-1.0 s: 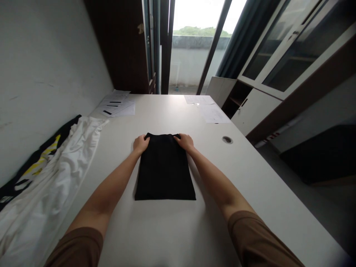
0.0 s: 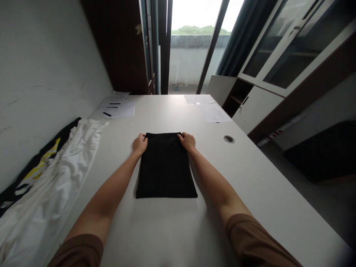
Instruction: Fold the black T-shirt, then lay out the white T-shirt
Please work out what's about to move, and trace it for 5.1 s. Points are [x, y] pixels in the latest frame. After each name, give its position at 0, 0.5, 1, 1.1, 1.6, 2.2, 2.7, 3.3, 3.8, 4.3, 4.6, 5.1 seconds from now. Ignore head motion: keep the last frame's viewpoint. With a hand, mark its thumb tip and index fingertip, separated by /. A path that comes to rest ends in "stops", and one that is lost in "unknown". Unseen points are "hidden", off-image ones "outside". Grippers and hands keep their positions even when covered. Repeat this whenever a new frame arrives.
black T-shirt: [166, 165] [166, 165] [166, 165] [166, 165] [165, 165] [156, 154] stops
left hand: [147, 139]/[146, 137] [162, 149]/[161, 141] [158, 157]/[158, 147] [157, 159]/[158, 150] [152, 156]/[155, 155] [146, 147]/[149, 144] [153, 155]/[154, 149] [164, 168]/[168, 158] [162, 166]/[168, 159] [165, 169]/[171, 161] [166, 171]/[170, 161] [166, 172]/[170, 160]
right hand: [179, 135]/[181, 138] [169, 139]/[166, 136] [172, 156]/[173, 146] [174, 155]/[175, 147] [176, 153]/[172, 152] [175, 141]/[171, 140] [161, 139]/[161, 132] [186, 149]/[182, 149] [182, 165]/[179, 159] [179, 172]/[172, 171] [178, 181]/[172, 183] [185, 176]/[184, 181]

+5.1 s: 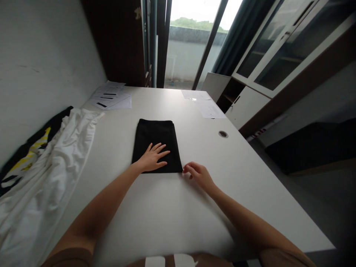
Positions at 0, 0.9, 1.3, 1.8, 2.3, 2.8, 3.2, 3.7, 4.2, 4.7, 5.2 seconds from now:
left hand: [167, 163]/[170, 152] [167, 165]/[166, 147] [167, 166]/[167, 147] [167, 166]/[167, 147] [166, 164]/[166, 149] [132, 159]/[134, 156] [135, 164]/[140, 158] [135, 165]/[143, 161] [132, 163]/[140, 161] [137, 171]/[143, 165] [136, 169]/[141, 167]
right hand: [186, 166]/[184, 171] [173, 160]/[173, 149] [172, 145]/[173, 136] [170, 131]/[173, 125] [156, 128]/[157, 120] [137, 133]/[138, 126] [150, 148]/[148, 140] [153, 148]/[149, 141] stops

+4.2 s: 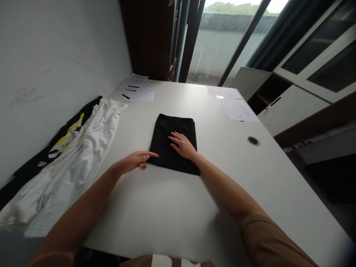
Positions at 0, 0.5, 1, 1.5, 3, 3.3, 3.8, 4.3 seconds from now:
left hand: [150, 157]/[157, 156] [153, 166]/[160, 161] [153, 163]/[157, 162] [153, 159]/[159, 164] [149, 156]/[152, 162] [150, 152]/[151, 154] [162, 176]/[167, 159] [162, 180]/[167, 163]

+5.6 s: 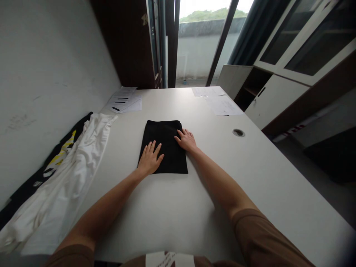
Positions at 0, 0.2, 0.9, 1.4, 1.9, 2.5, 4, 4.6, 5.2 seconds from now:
left hand: [163, 155]/[161, 144] [160, 157]/[156, 145] [147, 158]/[141, 147] [174, 168]/[178, 156] [190, 186]/[195, 171] [179, 166]/[181, 155] [154, 132]/[150, 126] [154, 132]/[151, 126] [163, 129]/[162, 124]

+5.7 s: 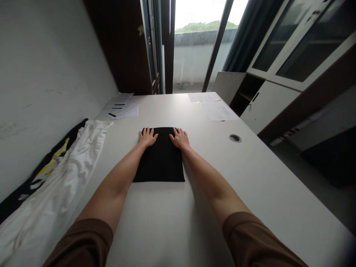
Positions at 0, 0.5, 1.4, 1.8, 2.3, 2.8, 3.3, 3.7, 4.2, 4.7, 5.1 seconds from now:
left hand: [158, 134]/[153, 129] [149, 152]/[146, 143] [146, 151]/[142, 145] [154, 167]/[153, 155] [149, 169]/[147, 156] [150, 172]/[146, 157] [157, 180]/[153, 159] [153, 178]/[150, 159] [139, 163]/[134, 154] [137, 162]/[134, 154] [132, 160]/[134, 153]
right hand: [170, 135]/[175, 128] [171, 134]/[175, 128] [172, 149]/[175, 141] [174, 151]/[177, 143] [154, 172]/[159, 157] [171, 176]/[176, 160] [162, 180]/[166, 161] [166, 179]/[170, 161] [174, 168]/[177, 155] [174, 150]/[173, 145] [171, 150]/[168, 142]

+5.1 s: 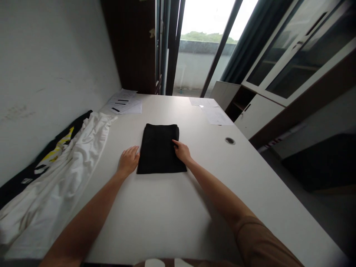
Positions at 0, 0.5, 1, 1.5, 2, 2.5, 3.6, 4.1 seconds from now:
black T-shirt: [161, 148] [183, 144] [223, 141] [231, 141] stops
white T-shirt: [76, 162] [76, 162] [76, 162] [76, 162] [76, 162] [75, 171] [157, 176] [169, 185]
left hand: [138, 153]/[139, 147] [137, 153]/[138, 149] [139, 155]/[138, 149] [139, 156]/[139, 149] [140, 156]/[139, 149] [102, 152]/[96, 148] [151, 164]/[154, 155] [157, 187]/[158, 184]
right hand: [175, 147]/[172, 140] [199, 141]/[195, 137] [236, 142]/[231, 138] [230, 139]/[231, 135] [213, 147]/[214, 141] [221, 147]/[221, 141] [193, 151]/[189, 150] [177, 143]/[176, 144]

